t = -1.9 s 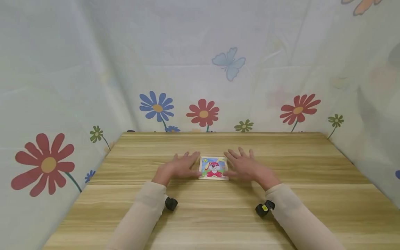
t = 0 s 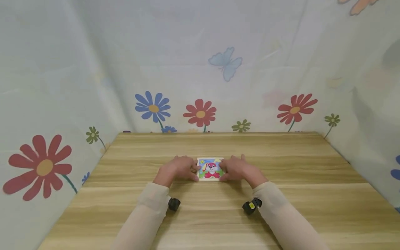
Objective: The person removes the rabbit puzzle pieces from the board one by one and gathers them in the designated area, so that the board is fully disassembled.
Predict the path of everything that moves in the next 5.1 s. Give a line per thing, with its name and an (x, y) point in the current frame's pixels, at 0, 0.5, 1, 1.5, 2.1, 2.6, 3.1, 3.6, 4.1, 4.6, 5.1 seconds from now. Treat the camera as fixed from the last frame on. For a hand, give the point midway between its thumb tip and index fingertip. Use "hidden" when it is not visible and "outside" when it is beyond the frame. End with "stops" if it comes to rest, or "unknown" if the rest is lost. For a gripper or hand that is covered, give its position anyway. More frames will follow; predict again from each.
right hand: (217, 175) (207, 165) (198, 164) (198, 163) (199, 162) (199, 162) (198, 161) (198, 161) (199, 160) (200, 159) (203, 158)

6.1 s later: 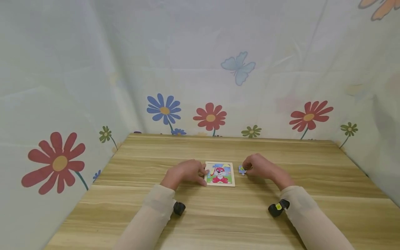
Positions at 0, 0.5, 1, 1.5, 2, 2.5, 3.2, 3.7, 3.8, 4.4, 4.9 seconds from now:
right hand: (240, 170) (239, 169) (239, 169) (239, 168) (239, 164) (217, 164) (210, 167) (211, 166) stops

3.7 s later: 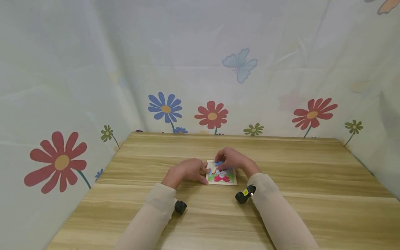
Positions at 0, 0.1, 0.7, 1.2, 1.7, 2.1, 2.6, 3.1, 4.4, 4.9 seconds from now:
blue puzzle piece with pink patch: (219, 165) (219, 164) (219, 163) (219, 164) (219, 164) (219, 163) (219, 163) (219, 164) (255, 166) (254, 167)
right hand: (212, 165) (212, 165) (213, 163) (214, 162) (214, 161) (214, 161) (214, 161) (214, 161) (249, 162) (249, 163)

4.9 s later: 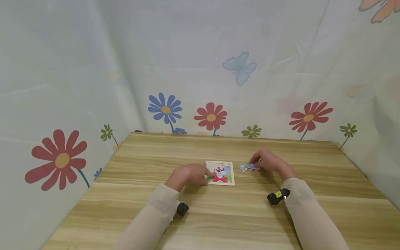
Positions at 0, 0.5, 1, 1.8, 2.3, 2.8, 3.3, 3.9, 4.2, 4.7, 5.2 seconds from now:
blue corner puzzle piece with pale yellow cloud: (227, 166) (227, 166) (227, 166) (226, 166) (226, 166) (226, 166) (226, 164) (261, 163) (265, 168) stops
right hand: (247, 164) (246, 167) (246, 166) (220, 164) (219, 167) (219, 167) (218, 162) (250, 160) (257, 165) stops

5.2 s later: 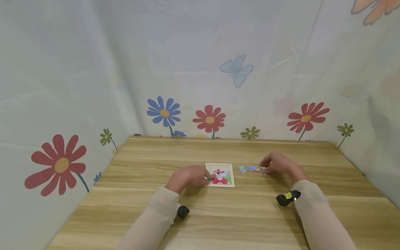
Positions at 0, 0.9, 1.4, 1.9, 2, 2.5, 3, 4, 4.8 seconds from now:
blue edge puzzle piece with rabbit ear: (211, 172) (211, 172) (211, 172) (209, 174) (209, 173) (209, 173) (209, 173) (210, 171) (238, 164)
right hand: (256, 168) (255, 160) (222, 164) (209, 173) (209, 173) (209, 173) (209, 173) (209, 172) (233, 160)

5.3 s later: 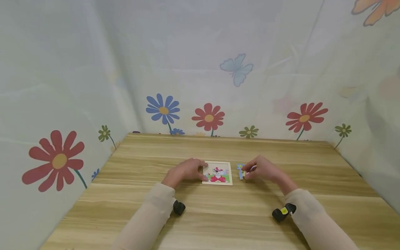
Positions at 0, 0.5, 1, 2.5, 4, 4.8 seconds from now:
right hand: (238, 172) (237, 176) (237, 175) (212, 167) stops

